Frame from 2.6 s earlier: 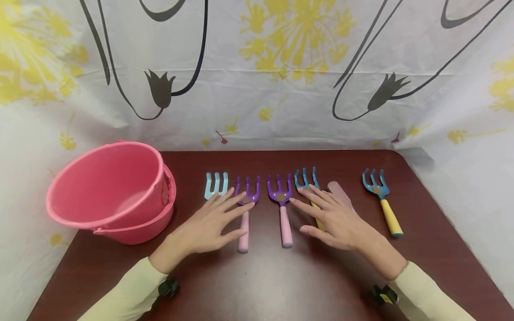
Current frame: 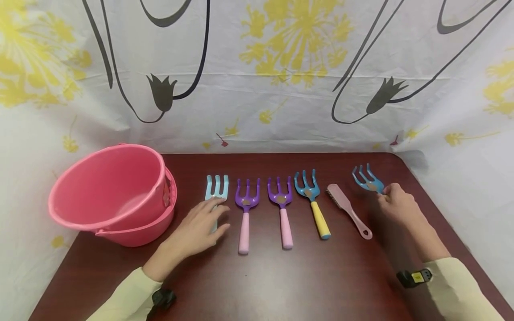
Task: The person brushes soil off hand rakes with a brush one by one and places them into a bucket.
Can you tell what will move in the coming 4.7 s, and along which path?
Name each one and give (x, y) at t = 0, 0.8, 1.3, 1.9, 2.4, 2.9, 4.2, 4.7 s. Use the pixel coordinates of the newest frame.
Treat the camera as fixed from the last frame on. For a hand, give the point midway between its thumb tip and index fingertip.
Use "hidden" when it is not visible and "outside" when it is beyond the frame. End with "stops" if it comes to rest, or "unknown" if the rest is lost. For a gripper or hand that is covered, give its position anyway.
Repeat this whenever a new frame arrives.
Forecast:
teal hand rake with yellow handle: (383, 193) (378, 200) (379, 200) stops
pink brush: (349, 209) (349, 209) (349, 209) (348, 208) (351, 202) (354, 191) (323, 188) (321, 195)
left hand: (233, 220) (232, 221) (234, 218) (233, 217) (229, 215) (225, 210) (219, 218) (218, 211)
right hand: (387, 194) (386, 201) (387, 203) (356, 213) (360, 212) (360, 200) (327, 199) (324, 201)

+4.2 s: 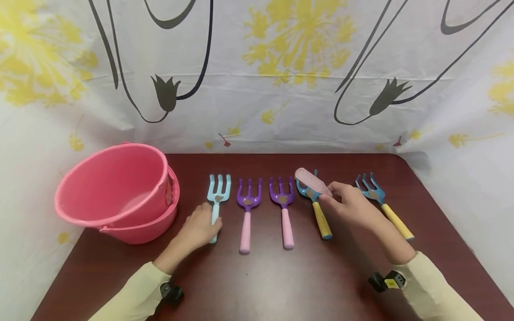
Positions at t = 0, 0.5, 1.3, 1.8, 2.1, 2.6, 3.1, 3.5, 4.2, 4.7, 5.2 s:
pink brush: (322, 189) (319, 192) (284, 186) (250, 180) (246, 181) (248, 180) (251, 169) (250, 173) (261, 171) (270, 170) (264, 166)
light blue hand rake: (216, 205) (216, 202) (217, 200) (219, 196) (218, 196) (218, 198) (217, 195) (213, 198) (213, 197) (211, 189) (210, 192)
left hand: (220, 218) (220, 210) (226, 206) (230, 201) (229, 202) (229, 204) (227, 201) (225, 203) (223, 203) (215, 198) (210, 208)
right hand: (328, 199) (325, 201) (291, 194) (257, 185) (251, 184) (254, 182) (255, 175) (257, 179) (266, 175) (274, 172) (269, 169)

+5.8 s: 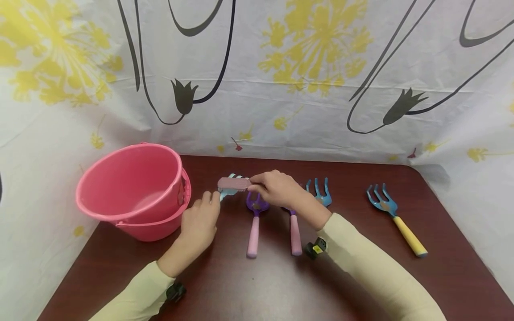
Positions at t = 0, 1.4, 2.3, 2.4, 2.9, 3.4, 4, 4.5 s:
pink brush: (247, 185) (257, 176) (273, 174) (278, 174) (292, 175) (300, 173) (323, 174) (331, 176)
light blue hand rake: (222, 196) (222, 193) (218, 191) (219, 191) (215, 175) (168, 145) (111, 159) (109, 174)
left hand: (221, 214) (222, 210) (218, 207) (218, 207) (213, 186) (167, 162) (107, 178) (98, 194)
right hand: (258, 190) (261, 178) (277, 176) (282, 176) (298, 176) (306, 175) (329, 176) (339, 179)

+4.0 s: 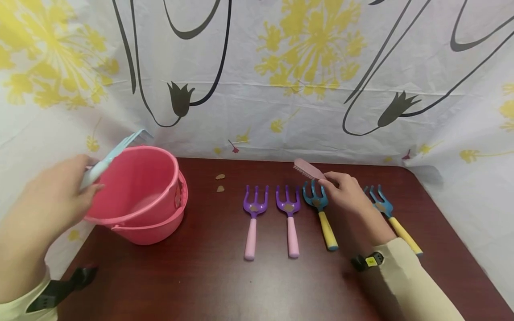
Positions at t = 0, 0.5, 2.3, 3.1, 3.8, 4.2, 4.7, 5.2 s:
pink brush: (319, 176) (328, 177) (331, 180) (332, 181) (321, 183) (320, 186) (318, 188) (316, 190)
light blue hand rake: (107, 161) (104, 176) hidden hidden (132, 204) stops
left hand: (103, 180) (93, 197) unknown
right hand: (325, 178) (335, 180) (337, 185) (337, 190) (329, 194) (325, 195) stops

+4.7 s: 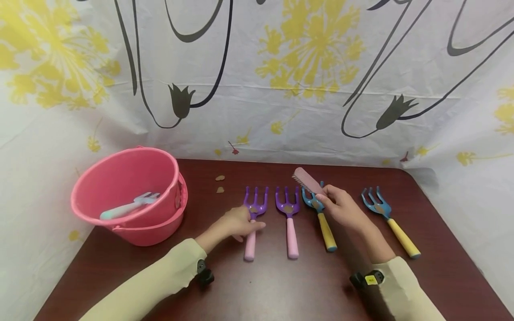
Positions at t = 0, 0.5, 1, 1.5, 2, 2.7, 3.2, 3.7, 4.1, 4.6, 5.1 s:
pink brush: (317, 189) (316, 191) (314, 191) (307, 183) (275, 183) (262, 186) (267, 179) (261, 187) (268, 184) (280, 182) (286, 185)
purple hand rake with pink handle: (253, 222) (252, 221) (249, 215) (245, 205) (242, 205) (237, 207) (236, 206) (235, 205) (233, 204) (231, 204) (227, 198)
left hand: (262, 227) (260, 226) (254, 221) (255, 209) (255, 207) (249, 209) (248, 209) (247, 208) (246, 208) (243, 209) (238, 202)
right hand: (323, 198) (322, 199) (321, 201) (313, 193) (281, 186) (269, 190) (272, 182) (269, 191) (275, 189) (285, 185) (292, 188)

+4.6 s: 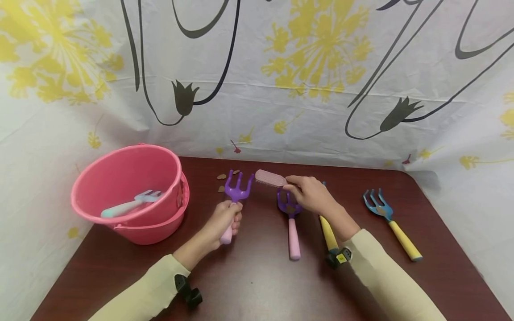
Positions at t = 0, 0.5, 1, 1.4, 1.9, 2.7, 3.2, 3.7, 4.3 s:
pink brush: (283, 182) (289, 185) (295, 184) (295, 182) (270, 185) (250, 192) (248, 192) (252, 191) (261, 182)
purple hand rake with pink handle: (234, 204) (229, 197) (218, 188) (217, 195) (220, 201) stops
left hand: (246, 209) (241, 202) (222, 196) (218, 206) (220, 213) stops
right hand: (288, 186) (295, 189) (300, 187) (300, 185) (274, 189) (256, 193) (253, 193) (257, 191) (266, 183)

